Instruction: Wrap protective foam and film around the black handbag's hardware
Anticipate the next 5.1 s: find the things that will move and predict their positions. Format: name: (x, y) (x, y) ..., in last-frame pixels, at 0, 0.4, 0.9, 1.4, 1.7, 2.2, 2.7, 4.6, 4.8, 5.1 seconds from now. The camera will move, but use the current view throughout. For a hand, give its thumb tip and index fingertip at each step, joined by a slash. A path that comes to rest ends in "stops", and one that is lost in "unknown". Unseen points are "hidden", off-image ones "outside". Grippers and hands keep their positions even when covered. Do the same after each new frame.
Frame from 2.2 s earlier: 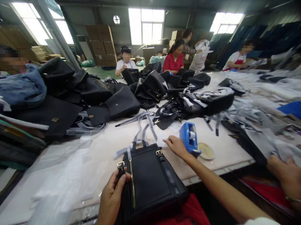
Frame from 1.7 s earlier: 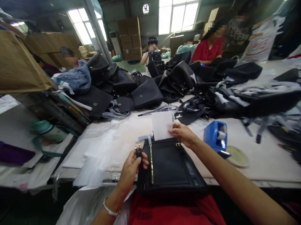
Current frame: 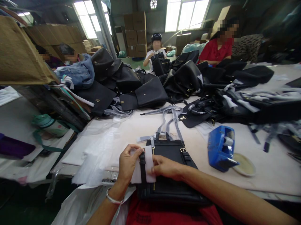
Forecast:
white foam sheet: (143, 165) (143, 163) (147, 162) (148, 165) (149, 165) (149, 163) (148, 154) hidden hidden hidden
left hand: (142, 148)/(140, 149) (141, 152)/(141, 144) (146, 155)/(148, 147) (149, 154)/(153, 151) (150, 155)/(154, 153) (150, 154)/(154, 158) (152, 152)/(152, 152) unknown
right hand: (148, 174)/(142, 166) (144, 166)/(141, 160) (151, 152)/(150, 142) (151, 148)/(150, 147) (154, 146)/(152, 147) (151, 151)/(151, 152) (150, 149)/(153, 151) (247, 153)/(248, 162) (233, 152)/(233, 161) (241, 158)/(238, 163)

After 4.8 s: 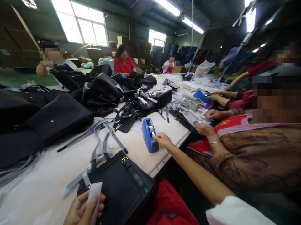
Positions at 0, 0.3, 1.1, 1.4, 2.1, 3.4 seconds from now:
black handbag with gold buckles: hidden hidden (117, 193) (115, 201) (112, 202) (110, 203)
white foam sheet: hidden hidden (92, 206) (85, 214) (78, 223) (79, 219)
right hand: (153, 136)/(156, 141) (156, 138)/(157, 142) (141, 154)/(140, 156) (99, 189)/(91, 197) (89, 192)/(85, 185) (65, 204)/(77, 195)

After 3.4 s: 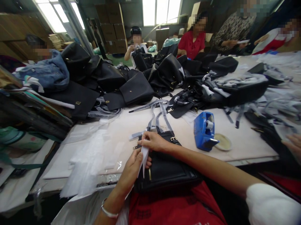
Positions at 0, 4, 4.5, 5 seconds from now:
white foam sheet: (144, 156) hidden (149, 160) (147, 163)
right hand: (138, 143)/(143, 143) (215, 143)/(214, 145) (213, 145)/(214, 148) (214, 146)/(214, 146)

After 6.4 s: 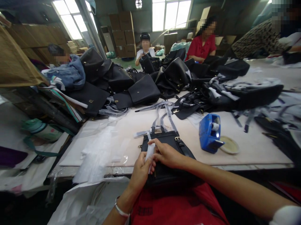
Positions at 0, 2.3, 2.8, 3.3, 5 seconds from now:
black handbag with gold buckles: (167, 159) (170, 156) (167, 147) (162, 144) (173, 156)
white foam sheet: (150, 155) (138, 155) stops
white foam sheet: (195, 121) (195, 121) (195, 121) hidden (185, 132)
left hand: (152, 155)/(152, 157) (178, 141)/(179, 138) (178, 139)/(181, 145) (175, 139)/(180, 146) (179, 137)/(181, 137)
right hand: (154, 156)/(149, 144) (178, 132)/(175, 133) unknown

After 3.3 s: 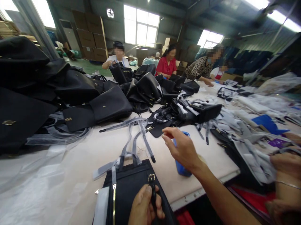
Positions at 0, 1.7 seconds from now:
black handbag with gold buckles: (134, 197) outside
left hand: (151, 186)/(158, 191) (156, 192)/(159, 185)
right hand: (167, 139)/(164, 134) (165, 155)/(165, 146)

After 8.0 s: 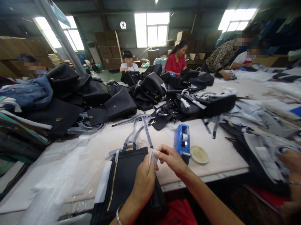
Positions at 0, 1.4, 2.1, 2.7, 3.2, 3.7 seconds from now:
black handbag with gold buckles: (131, 184) (137, 174) (133, 173) (132, 173) (140, 163) (134, 165)
white foam sheet: (153, 159) (155, 167) (153, 167) (154, 167) (154, 165) (153, 170)
left hand: (154, 160)/(157, 158) (160, 161)/(160, 165) (158, 160)/(159, 167) (158, 160)/(160, 165) (161, 164)/(160, 165) (160, 166)/(159, 164)
right hand: (156, 153)/(157, 156) (181, 148)/(179, 145) (188, 152)/(188, 157) (186, 158)/(185, 159) (187, 161)/(186, 159) (184, 169)/(184, 170)

